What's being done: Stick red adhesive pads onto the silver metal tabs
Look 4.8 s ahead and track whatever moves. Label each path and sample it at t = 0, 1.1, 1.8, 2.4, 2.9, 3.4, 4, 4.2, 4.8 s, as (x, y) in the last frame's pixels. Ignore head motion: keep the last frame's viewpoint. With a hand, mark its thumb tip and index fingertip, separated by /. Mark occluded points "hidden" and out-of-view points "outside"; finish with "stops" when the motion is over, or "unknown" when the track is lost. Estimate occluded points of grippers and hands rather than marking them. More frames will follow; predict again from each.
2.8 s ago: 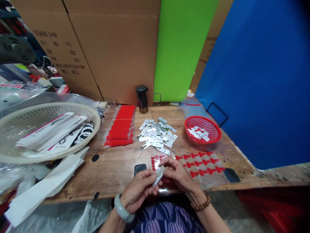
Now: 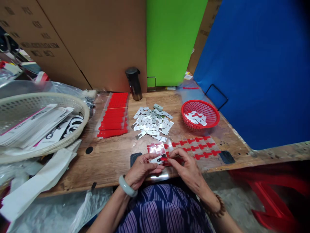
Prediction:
red adhesive pad: (164, 159) (161, 161) (162, 161) (160, 160) (161, 159) (161, 160) (160, 159) (158, 160) (159, 165)
right hand: (170, 158)/(170, 160) (168, 161)/(166, 162) (168, 161)/(168, 163) (166, 162)/(165, 163) (168, 159)/(166, 161) (168, 158)/(165, 159) (168, 156)/(164, 151) (171, 152)/(167, 146) (160, 158)/(162, 163)

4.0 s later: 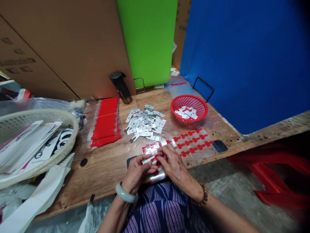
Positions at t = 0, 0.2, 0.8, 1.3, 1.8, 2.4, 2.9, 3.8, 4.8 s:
silver metal tab: (150, 159) (149, 161) (149, 164) (182, 114) hidden hidden hidden hidden hidden
silver metal tab: hidden hidden hidden hidden hidden (145, 138) (146, 152) (152, 161) (145, 153)
red adhesive pad: (155, 159) (153, 161) (154, 166) (185, 117) hidden hidden hidden hidden hidden
left hand: (155, 163)/(153, 157) (154, 164)/(152, 158) (156, 162)/(154, 161) (151, 156)/(150, 153) (152, 156)/(150, 154) (147, 151)/(147, 150) (146, 154)/(146, 154) (154, 161)/(152, 162) (147, 152)/(145, 152)
right hand: (162, 155)/(157, 151) (165, 150)/(161, 146) (154, 159)/(157, 163) (185, 122)/(184, 123) (148, 136)/(147, 135) (150, 137)/(148, 138) (154, 153)/(149, 150) (160, 165)/(154, 158) (158, 142)/(154, 142)

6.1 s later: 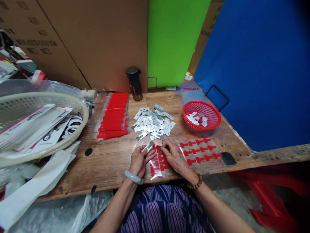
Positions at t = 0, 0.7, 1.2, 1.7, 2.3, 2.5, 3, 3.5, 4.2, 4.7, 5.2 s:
silver metal tab: (148, 148) (152, 153) (155, 157) (156, 157) (157, 157) (156, 157) (156, 157) stops
left hand: (149, 149)/(146, 147) (152, 157)/(152, 150) (158, 160)/(157, 153) (160, 160)/(158, 153) (161, 158)/(160, 153) (161, 158)/(160, 153) (160, 157)/(159, 153) (159, 157)/(159, 153) (160, 159)/(158, 154) (159, 156)/(154, 152) (157, 160)/(155, 154)
right hand: (164, 148)/(164, 150) (165, 152)/(167, 152) (165, 156)/(166, 157) (165, 156)/(165, 157) (165, 155)/(165, 156) (164, 155)/(165, 156) (164, 155)/(165, 156) (164, 155)/(165, 156) (164, 155)/(164, 156) (163, 158)/(162, 161) (165, 155)/(163, 156)

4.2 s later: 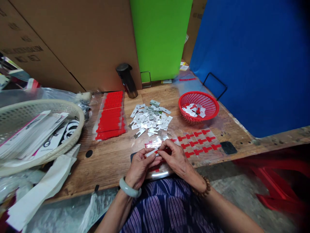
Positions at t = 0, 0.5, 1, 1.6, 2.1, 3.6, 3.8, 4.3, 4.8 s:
silver metal tab: (152, 153) (150, 152) (151, 153) (151, 154) (150, 154) (148, 158) (153, 153) hidden hidden
red adhesive pad: (156, 152) (154, 152) (156, 152) (156, 153) (155, 154) (153, 157) (156, 152) hidden hidden
right hand: (161, 151)/(161, 152) (160, 153)/(159, 156) (162, 150)/(160, 152) (163, 150)/(160, 151) (161, 151)/(159, 151) (153, 154)/(155, 156) (159, 149)/(161, 151) (160, 132)/(161, 129) (160, 135)/(159, 134)

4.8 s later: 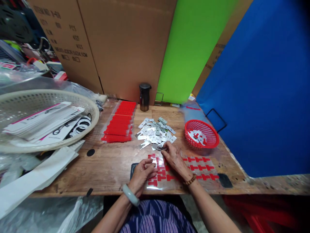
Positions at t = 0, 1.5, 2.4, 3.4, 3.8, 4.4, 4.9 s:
silver metal tab: (161, 149) (142, 151) (147, 148) (146, 155) (151, 166) stops
red adhesive pad: hidden hidden hidden (159, 163) (156, 168) stops
left hand: (157, 164)/(153, 161) (145, 151)/(142, 150) (150, 148)/(148, 146) (147, 157)/(146, 154) (153, 171)/(153, 162) (156, 173)/(155, 163) (157, 172)/(156, 164)
right hand: (164, 151)/(164, 150) (156, 155)/(154, 156) (157, 156)/(155, 158) (160, 164)/(162, 163) (162, 168)/(163, 170) stops

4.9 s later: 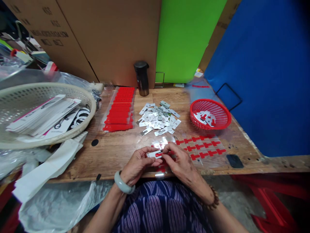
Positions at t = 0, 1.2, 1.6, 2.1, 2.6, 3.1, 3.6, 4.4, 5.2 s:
silver metal tab: (155, 154) (155, 154) (155, 154) (154, 152) (153, 153) (154, 154) (153, 154) (152, 154) (149, 163)
left hand: (160, 159)/(158, 150) (160, 158)/(158, 149) (161, 157)/(158, 150) (160, 154)/(156, 149) (159, 155)/(155, 150) (160, 156)/(157, 151) (159, 156)/(157, 151) (159, 157)/(156, 152) (159, 164)/(155, 160)
right hand: (166, 155)/(164, 156) (165, 154)/(165, 156) (166, 155)/(165, 156) (164, 154)/(163, 155) (165, 153)/(164, 155) (166, 154)/(163, 155) (165, 153)/(164, 155) (167, 150)/(166, 139) (154, 167)/(158, 167)

